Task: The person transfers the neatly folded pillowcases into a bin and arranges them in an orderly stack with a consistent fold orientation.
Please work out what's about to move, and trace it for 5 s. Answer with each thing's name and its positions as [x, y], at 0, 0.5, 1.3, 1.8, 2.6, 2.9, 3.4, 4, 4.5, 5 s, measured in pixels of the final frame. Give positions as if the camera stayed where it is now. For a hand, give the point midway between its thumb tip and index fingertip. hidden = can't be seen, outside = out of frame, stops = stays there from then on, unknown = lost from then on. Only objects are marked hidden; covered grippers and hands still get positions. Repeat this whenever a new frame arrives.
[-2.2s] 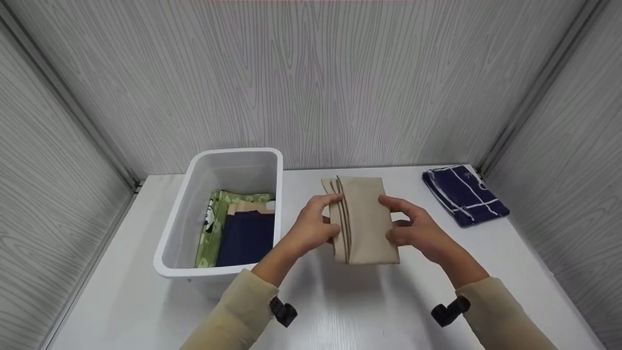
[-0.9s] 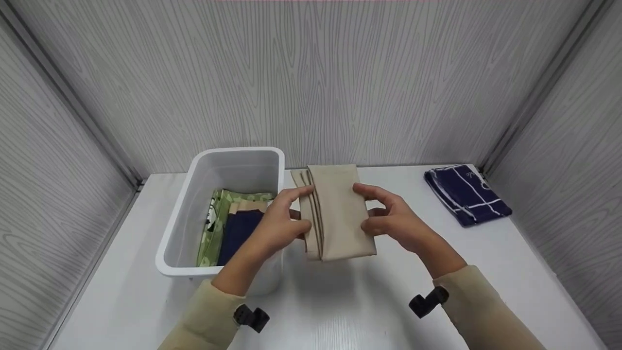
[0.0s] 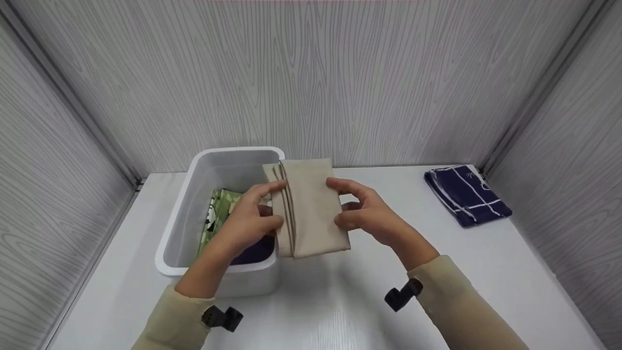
folded beige pillowcase: [309, 208] [294, 206] [276, 207] [265, 211] [254, 210] [249, 210] [242, 208] stops
left hand: [280, 197] [267, 196] [249, 196] [238, 200] [227, 199] [224, 198] [219, 197] stops
right hand: [328, 196] [313, 195] [296, 196] [285, 198] [273, 198] [269, 197] [260, 195] [255, 195] stops

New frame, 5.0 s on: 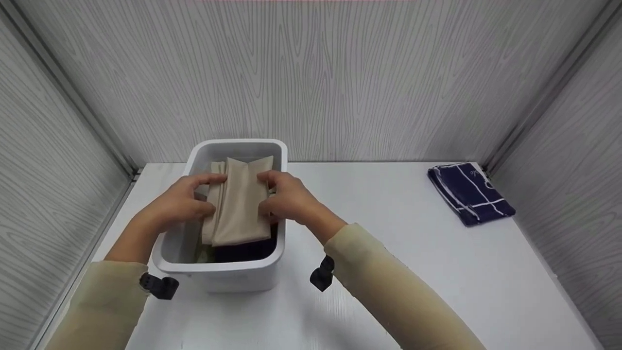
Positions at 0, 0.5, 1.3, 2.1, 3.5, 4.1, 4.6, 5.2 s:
folded beige pillowcase: [239, 201] [238, 203] [237, 200] [244, 224] stops
navy pillowcase with white lines: [470, 193] [470, 193] [470, 193] [470, 193] [470, 193] [470, 193] [471, 191] [446, 200]
left hand: [217, 190] [217, 191] [214, 190] [220, 185] [417, 214] [448, 236] [459, 232] [441, 235]
right hand: [256, 188] [255, 189] [255, 188] [271, 176] [436, 207] [471, 206] [469, 215] [445, 225]

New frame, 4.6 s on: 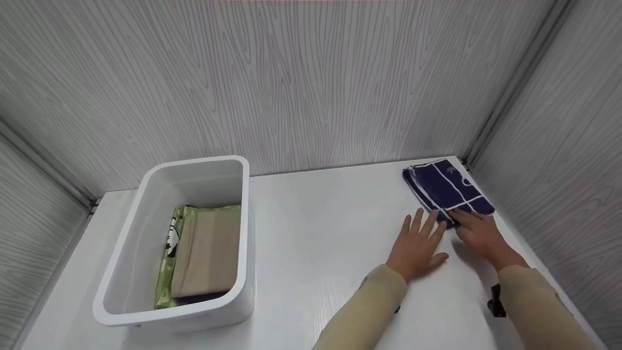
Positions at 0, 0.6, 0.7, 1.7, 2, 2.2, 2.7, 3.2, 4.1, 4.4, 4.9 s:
navy pillowcase with white lines: [448, 191] [422, 203] [418, 205] [395, 218] [391, 222] [389, 222] [381, 226] [369, 231] [355, 235] [353, 236] [354, 241]
left hand: [442, 234] [423, 240] [419, 241] [399, 255] [393, 257] [394, 252] [383, 261] [368, 269] [351, 271] [348, 272] [328, 242]
right hand: [451, 214] [426, 228] [422, 230] [420, 238] [415, 242] [411, 243] [402, 250] [389, 257] [372, 264] [370, 266] [391, 239]

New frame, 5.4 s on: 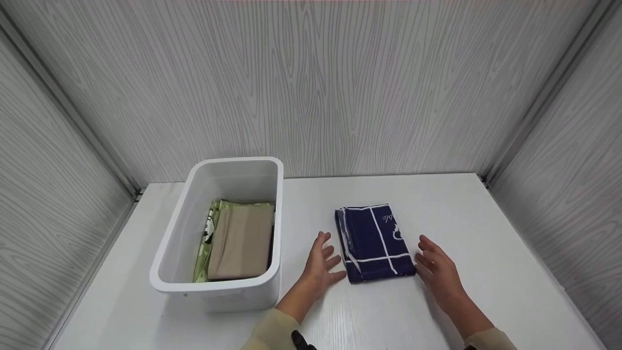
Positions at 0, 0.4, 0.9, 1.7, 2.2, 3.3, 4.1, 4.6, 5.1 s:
left hand: [322, 229] [322, 229] [325, 227] [326, 224] [331, 222] [333, 218] [343, 235] stops
right hand: [418, 239] [422, 237] [421, 234] [415, 234] [411, 233] [404, 229] [390, 241] stops

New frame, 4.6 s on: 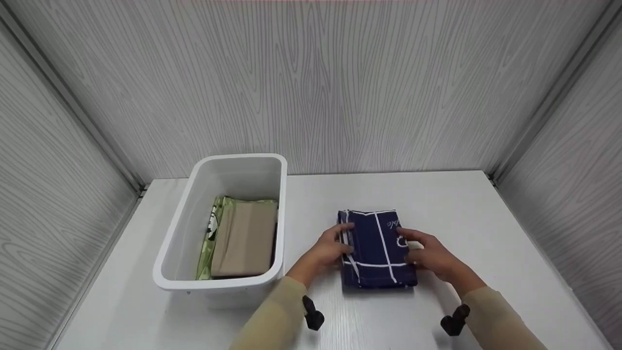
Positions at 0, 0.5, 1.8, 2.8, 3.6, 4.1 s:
navy pillowcase with white lines: [376, 248] [377, 246] [385, 241] [392, 236] [396, 232] [391, 228]
left hand: [348, 233] [349, 231] [355, 224] [361, 219] [366, 214] [361, 210]
right hand: [397, 239] [399, 237] [408, 232] [415, 226] [421, 223] [416, 220]

